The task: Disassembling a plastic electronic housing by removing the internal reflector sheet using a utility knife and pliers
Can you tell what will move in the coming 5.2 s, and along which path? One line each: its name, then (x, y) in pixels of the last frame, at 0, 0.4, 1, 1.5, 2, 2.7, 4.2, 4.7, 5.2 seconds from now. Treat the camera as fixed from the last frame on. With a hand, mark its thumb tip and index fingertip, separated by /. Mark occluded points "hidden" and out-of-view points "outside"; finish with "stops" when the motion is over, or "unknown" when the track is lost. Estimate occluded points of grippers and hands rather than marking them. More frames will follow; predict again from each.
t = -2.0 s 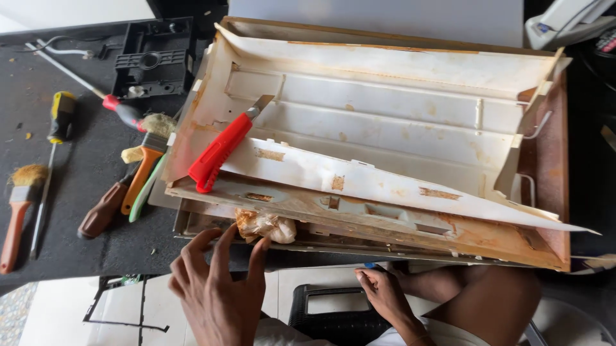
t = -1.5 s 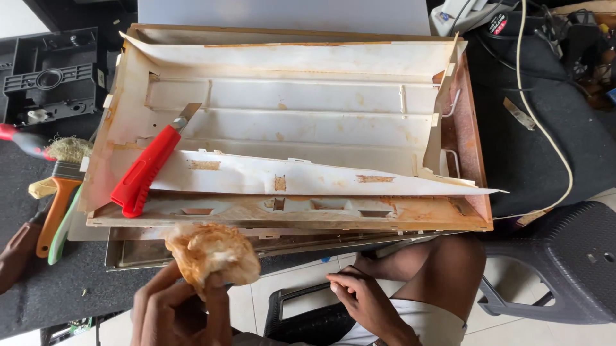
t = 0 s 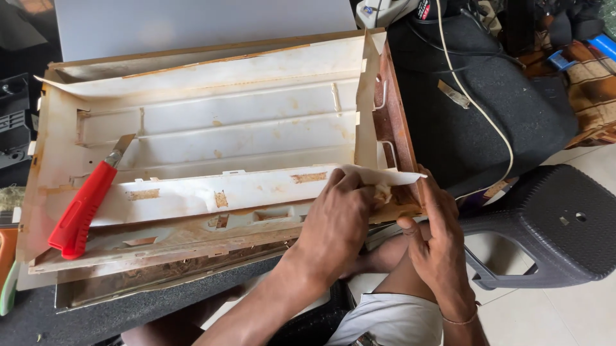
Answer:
crumpled stained rag: (379, 195) (340, 195) (408, 188) (341, 206) (395, 194) (402, 206) (330, 231) (87, 264) (242, 232)
left hand: (399, 232)/(387, 204) (331, 208)/(343, 200) (398, 194)/(392, 196) (328, 216)/(331, 225) (378, 202)/(385, 205) (386, 229)/(392, 227) (325, 260)/(326, 243) (98, 277)/(90, 268) (239, 263)/(247, 237)

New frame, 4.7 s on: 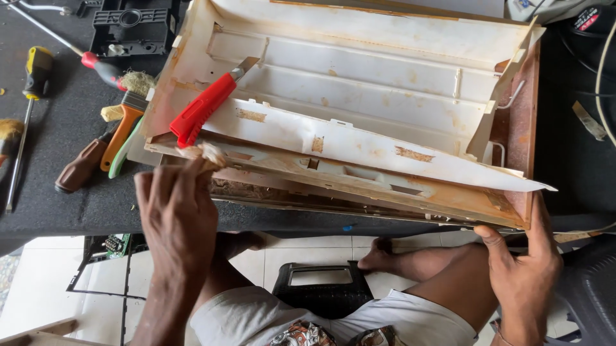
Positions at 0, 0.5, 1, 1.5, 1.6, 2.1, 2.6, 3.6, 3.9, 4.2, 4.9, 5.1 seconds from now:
crumpled stained rag: (204, 155) (344, 176) (281, 165) (268, 160) (331, 174) (360, 173) (305, 177) (351, 180) (458, 203) (515, 209) (474, 194) (484, 190)
left hand: (207, 170)/(205, 159) (331, 204)/(349, 182) (279, 185)/(282, 167) (262, 188)/(273, 171) (314, 212)/(330, 185) (343, 178)/(357, 178) (305, 195)/(301, 187) (304, 172)/(293, 151) (299, 166)/(290, 155) (298, 163)/(289, 153) (297, 167)/(289, 155) (300, 171)/(289, 156)
right hand: (479, 227)/(536, 191) (482, 228)/(538, 191) (482, 227)/(535, 191) (479, 228)/(533, 193) (480, 228)/(533, 194) (484, 228)/(539, 189) (476, 223)/(540, 189) (351, 198)/(363, 172) (448, 213)/(465, 200) (526, 218)/(549, 202) (496, 210)/(480, 178) (494, 200)/(483, 180)

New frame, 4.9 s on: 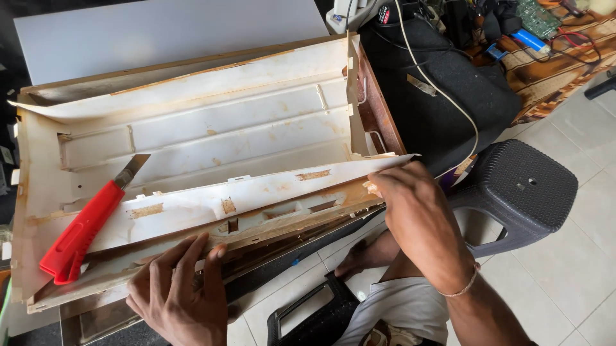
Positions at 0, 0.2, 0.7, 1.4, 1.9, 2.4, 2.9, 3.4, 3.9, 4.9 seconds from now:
crumpled stained rag: (372, 186) (378, 179) (385, 177) (377, 183) (380, 182) (361, 186) (366, 182) (278, 212) (299, 210) (381, 187)
right hand: (393, 191)/(370, 172) (389, 184)/(373, 172) (396, 185)/(373, 169) (394, 182)/(371, 170) (392, 183)/(373, 172) (374, 183)/(357, 174) (378, 184)/(360, 172) (309, 210)/(277, 201) (326, 218)/(301, 201) (389, 199)/(379, 182)

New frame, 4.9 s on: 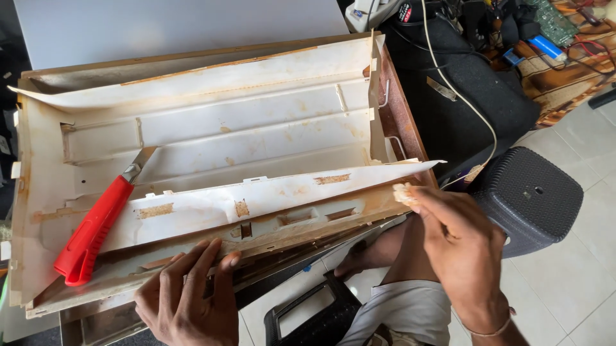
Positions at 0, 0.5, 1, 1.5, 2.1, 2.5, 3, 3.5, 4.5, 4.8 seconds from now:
red utility knife: (103, 214) (103, 214) (103, 214) (103, 214) (103, 214) (103, 214) (103, 214) (103, 214) (110, 267) (162, 315)
crumpled stained rag: (405, 195) (300, 246) (425, 195) (351, 227) (321, 254) (48, 330) outside outside outside outside
left hand: (229, 248)/(216, 239) (228, 249)/(213, 242) (228, 252)/(213, 243) (285, 279)/(257, 258) (308, 290)/(297, 274) outside outside outside (125, 242)/(98, 269) (184, 318)/(157, 325)
right hand: (413, 208)/(405, 191) (327, 255)/(316, 243) (443, 208)/(444, 178) (359, 252)/(360, 232) (348, 281)/(335, 248) (358, 272)/(348, 266) (339, 277)/(328, 268) (342, 268)/(355, 267) (325, 270)/(332, 269) (342, 282)/(352, 282)

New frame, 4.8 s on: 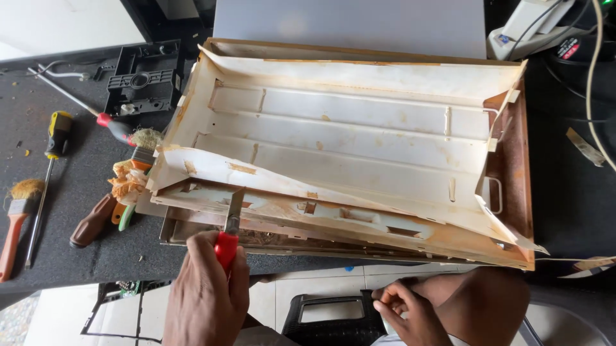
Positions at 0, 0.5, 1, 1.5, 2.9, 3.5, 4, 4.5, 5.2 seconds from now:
red utility knife: (226, 245) (254, 270) (250, 264) (203, 262) (190, 271) (177, 269) (175, 266) (201, 261) (216, 250)
housing tray with white reflector sheet: (348, 149) (348, 149) (348, 149) (348, 149) (348, 149) (348, 149) (348, 149) (348, 140) (336, 135)
left hand: (240, 255)/(221, 249) (268, 277)/(243, 266) (248, 281)/(267, 232) (209, 280)/(217, 228) (191, 293)/(197, 236) (181, 282)/(177, 234) (183, 262)/(175, 230) (216, 268)/(199, 237) (243, 248)/(219, 220)
right hand: (378, 303)/(388, 308) (425, 258)/(434, 253) (356, 211)/(366, 197) (367, 202)/(369, 199) (367, 204)/(369, 195) (370, 203)/(369, 194) (345, 223)/(363, 193) (331, 221)/(331, 220) (334, 210)/(330, 208)

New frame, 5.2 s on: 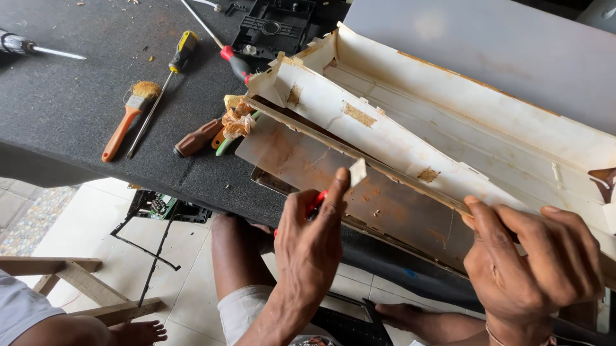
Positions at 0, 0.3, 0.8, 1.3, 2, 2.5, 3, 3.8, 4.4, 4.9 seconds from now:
red utility knife: (320, 201) (319, 196) (325, 196) (326, 194) (338, 197) (334, 194) (327, 182) (350, 157) (364, 161) (362, 156)
housing tray with white reflector sheet: (448, 139) (445, 135) (442, 133) (444, 131) (437, 129) (441, 130) (440, 125) (442, 121) (439, 121) (435, 120)
left hand: (337, 209)/(342, 175) (343, 200)/(343, 171) (341, 192)/(337, 168) (344, 192)/(343, 170) (349, 195)/(350, 171) (323, 188)/(344, 186) (341, 165)/(342, 177) (361, 158)/(356, 166) (363, 156)/(353, 168) (358, 156)/(347, 167)
right hand: (480, 203)/(467, 201) (486, 195)/(469, 197) (490, 196)/(463, 195) (498, 194)/(464, 192) (513, 198)/(462, 188) (495, 188)/(463, 186) (491, 180)/(467, 181) (500, 163)/(473, 171) (488, 159)/(472, 170) (482, 166)/(467, 172)

